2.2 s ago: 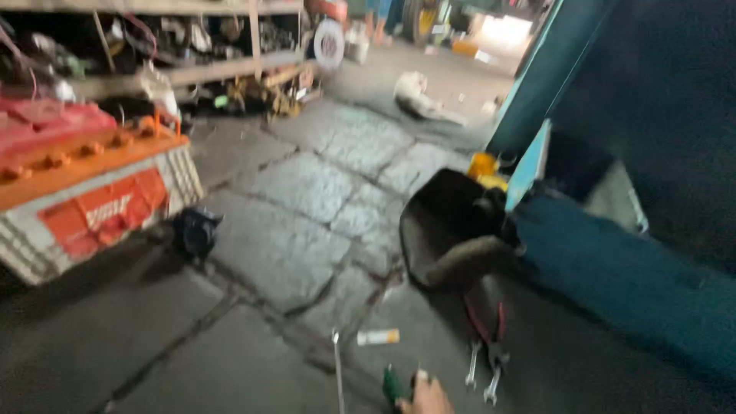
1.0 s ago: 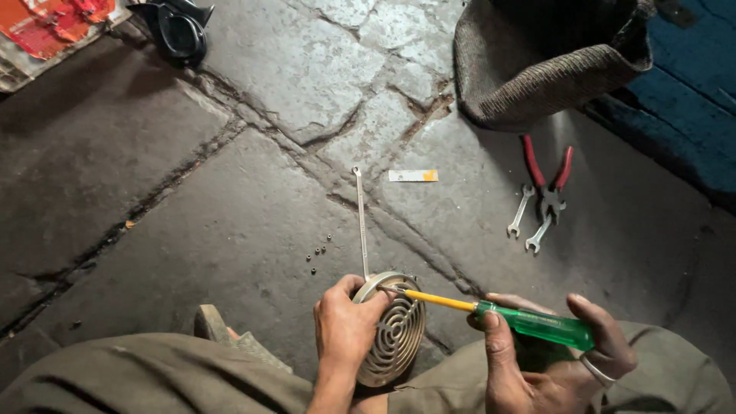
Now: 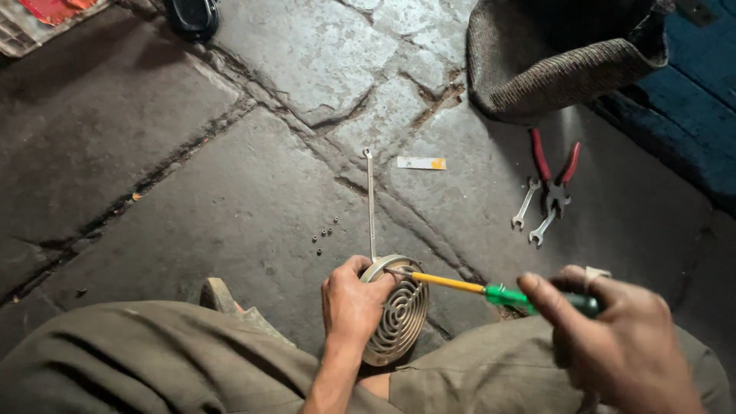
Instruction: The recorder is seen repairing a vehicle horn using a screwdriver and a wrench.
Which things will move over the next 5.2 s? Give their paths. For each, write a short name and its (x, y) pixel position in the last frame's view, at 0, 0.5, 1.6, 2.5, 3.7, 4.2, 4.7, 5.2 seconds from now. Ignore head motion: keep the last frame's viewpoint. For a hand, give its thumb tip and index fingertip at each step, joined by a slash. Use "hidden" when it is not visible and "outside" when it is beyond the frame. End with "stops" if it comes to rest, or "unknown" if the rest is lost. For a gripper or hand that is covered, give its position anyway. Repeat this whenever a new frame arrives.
long silver ring wrench: (370, 205) (376, 204) (384, 209) (384, 211) (383, 215) (402, 246) (408, 248) (409, 249)
left hand: (395, 272)/(377, 270) (397, 273)/(377, 270) (401, 275)/(384, 269) (400, 274)/(381, 270) (397, 273)/(378, 273) (400, 275)/(367, 251) (399, 274)/(378, 258) (400, 276)/(382, 261)
right hand: (529, 287)/(540, 297) (516, 329)/(508, 293) (530, 323)/(508, 295) (528, 311)/(517, 296) (515, 308)/(495, 288) (508, 315)/(498, 288) (505, 324)/(497, 296) (508, 325)/(496, 293)

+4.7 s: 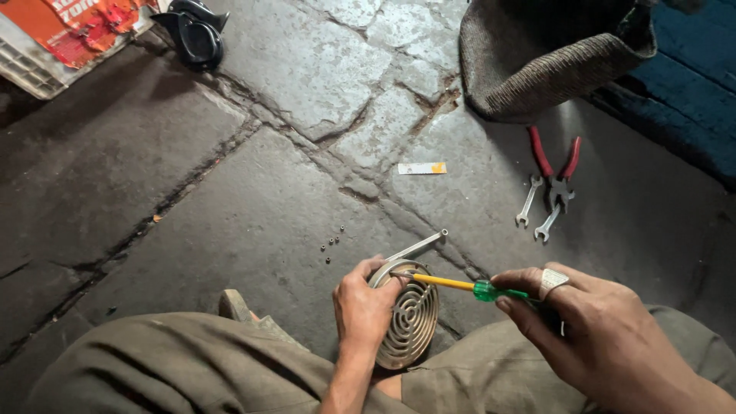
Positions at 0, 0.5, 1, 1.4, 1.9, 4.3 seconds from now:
green and yellow screwdriver: (478, 287) (478, 290) (478, 290) (473, 286) (476, 283) (504, 251)
round metal horn with grille: (405, 315) (403, 316) (405, 317) (404, 316) (403, 317) (402, 263)
left hand: (404, 274)/(384, 260) (405, 276)/(388, 263) (403, 277)/(380, 271) (402, 277)/(385, 268) (399, 276)/(383, 269) (340, 253)/(336, 251)
right hand: (504, 312)/(495, 286) (507, 313)/(495, 284) (505, 312)/(495, 286) (511, 318)/(489, 301) (503, 302)/(487, 264) (566, 233)/(563, 223)

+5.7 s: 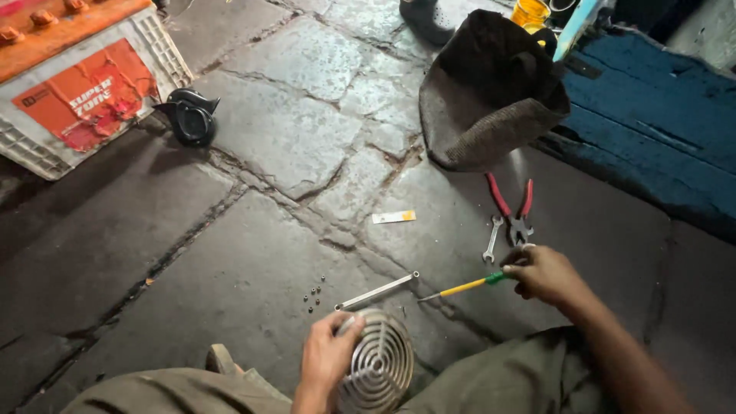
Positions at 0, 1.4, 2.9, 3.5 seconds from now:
green and yellow screwdriver: (481, 282) (462, 312) stops
round metal horn with grille: (375, 362) (403, 387) (394, 396) (398, 395)
long silver ring wrench: (377, 291) (344, 309) (434, 395) (439, 392)
left hand: (360, 322)/(357, 323) (405, 384)/(397, 366) outside/(405, 392) outside/(414, 400)
right hand: (504, 271)/(505, 266) (357, 312)/(352, 297) (451, 412)/(464, 391) (470, 404)/(451, 381)

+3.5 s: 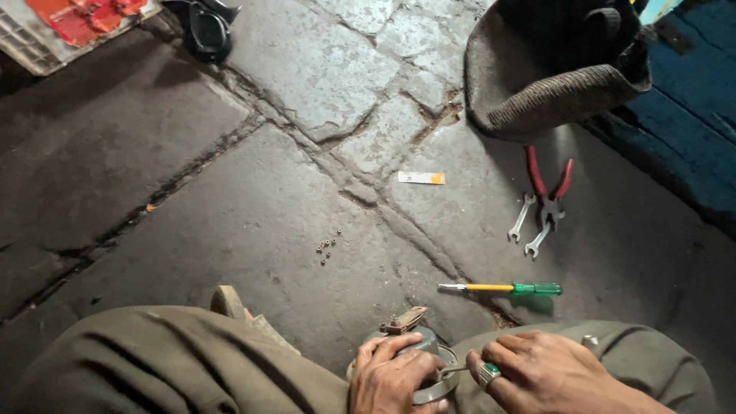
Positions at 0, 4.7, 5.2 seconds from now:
round metal horn with grille: (416, 361) hidden outside

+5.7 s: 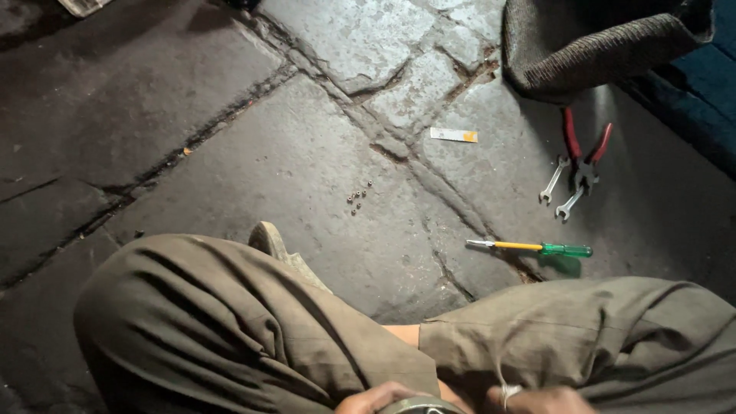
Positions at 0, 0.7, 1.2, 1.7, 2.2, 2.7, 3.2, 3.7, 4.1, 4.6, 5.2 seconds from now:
round metal horn with grille: (416, 407) (435, 338) (458, 257) (458, 265) (472, 279) (448, 267) (473, 300) (489, 296) (477, 302) (486, 291) (482, 297)
long silver ring wrench: hidden (515, 332) (431, 185) (480, 194) (480, 194) (451, 203) (510, 185) (516, 204) (523, 207) (580, 235) (565, 237)
left hand: (399, 411)/(416, 398) (387, 374)/(390, 376) (415, 246)/(382, 215) (440, 251)/(446, 215) (457, 286)/(448, 238) (432, 243)/(416, 225) (460, 286)/(454, 267) (472, 290)/(459, 274) (475, 335)/(457, 310) (482, 340)/(464, 298) (473, 325)/(466, 295)
right hand: (507, 393)/(504, 393) (485, 374)/(476, 350) (416, 315)/(418, 266) (427, 297)/(452, 246) (479, 269)/(446, 249) (451, 216)/(457, 207) (485, 199)/(487, 181) (495, 207)/(481, 206) (502, 214)/(484, 207) (558, 250)/(535, 255) (552, 239)/(526, 248)

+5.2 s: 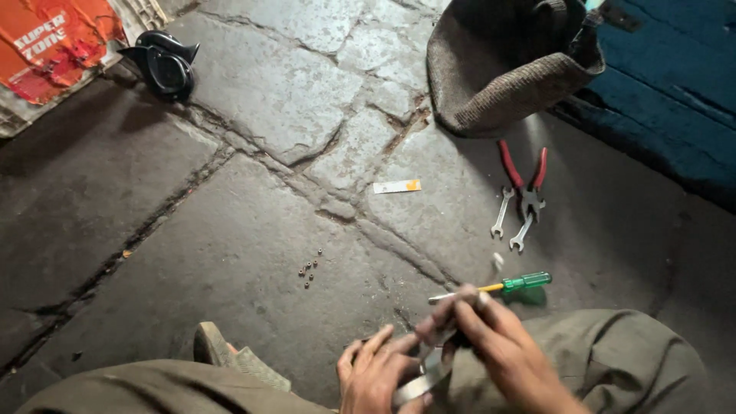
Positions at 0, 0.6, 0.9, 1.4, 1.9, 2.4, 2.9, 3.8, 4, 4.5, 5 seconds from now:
green and yellow screwdriver: (492, 287) (482, 279) (472, 261) (456, 310) (454, 310) (449, 317) (447, 311) (456, 317) (446, 316) stops
round metal horn with grille: (414, 374) (399, 311) (401, 300) (398, 321) (397, 320) (399, 321) stops
long silver ring wrench: (466, 310) (405, 255) (386, 244) (373, 266) (369, 265) (366, 267) (371, 269) (359, 249) (344, 253) (290, 317) (294, 343)
left hand: (426, 393)/(413, 360) (381, 273)/(375, 269) (368, 292)/(360, 293) (387, 301)/(363, 304) (391, 298)/(365, 303) (391, 301)/(365, 304) (361, 313)/(363, 312) (371, 250)/(373, 267) (353, 256)/(358, 274) (311, 307)/(323, 304) (326, 317)/(346, 320)
right hand: (472, 298)/(451, 309) (512, 285)/(505, 274) (482, 280)/(489, 269) (472, 328)/(469, 303) (481, 332)/(457, 303) (469, 337)/(454, 315) (467, 330)/(465, 321) (475, 332)/(475, 329) (470, 332)/(474, 329) (451, 321)/(449, 306) (449, 322)/(450, 314)

